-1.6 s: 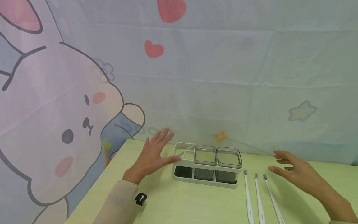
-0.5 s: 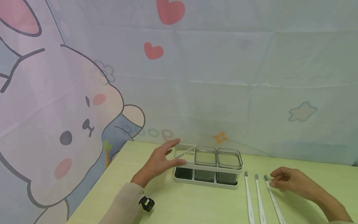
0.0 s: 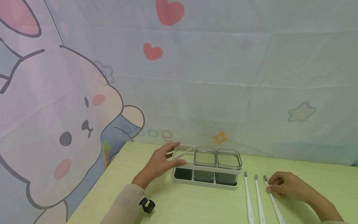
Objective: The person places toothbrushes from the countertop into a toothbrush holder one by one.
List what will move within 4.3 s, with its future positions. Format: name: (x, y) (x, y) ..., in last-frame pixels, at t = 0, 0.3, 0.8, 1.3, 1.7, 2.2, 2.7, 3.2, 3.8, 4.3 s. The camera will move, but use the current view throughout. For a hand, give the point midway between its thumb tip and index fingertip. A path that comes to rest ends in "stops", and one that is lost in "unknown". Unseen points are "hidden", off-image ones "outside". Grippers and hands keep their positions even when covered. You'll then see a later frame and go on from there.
white toothbrush with gray bristles: (274, 202) (274, 202) (276, 201) (278, 199) (280, 193) (278, 183) (274, 169) (266, 155) (242, 144) (225, 142)
right hand: (261, 182) (262, 183) (262, 183) (262, 180) (264, 172) (266, 163) (265, 154) (260, 144) (239, 135) (224, 132)

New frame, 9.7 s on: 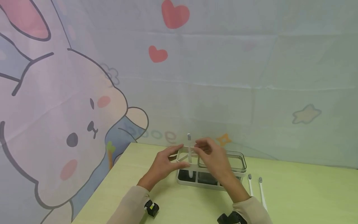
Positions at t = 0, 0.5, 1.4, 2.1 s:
right hand: (192, 144) (220, 145) (253, 162) (258, 175)

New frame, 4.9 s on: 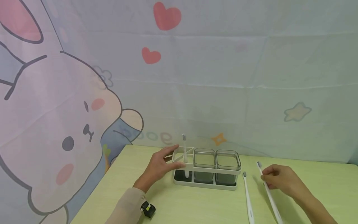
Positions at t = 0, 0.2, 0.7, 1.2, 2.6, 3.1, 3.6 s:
white toothbrush with gray bristles: (269, 193) (269, 189) (267, 176) (265, 168) (253, 156) (240, 151) (227, 147)
right hand: (255, 171) (256, 168) (257, 159) (258, 154) (249, 145) (238, 140) (226, 136)

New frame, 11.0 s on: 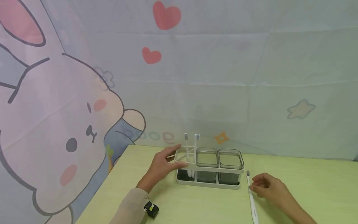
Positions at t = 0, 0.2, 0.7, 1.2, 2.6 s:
white toothbrush with gray bristles: (252, 198) (251, 198) (255, 198) (258, 199) (265, 180)
right hand: (245, 179) (244, 181) (247, 183) (247, 185) (258, 170)

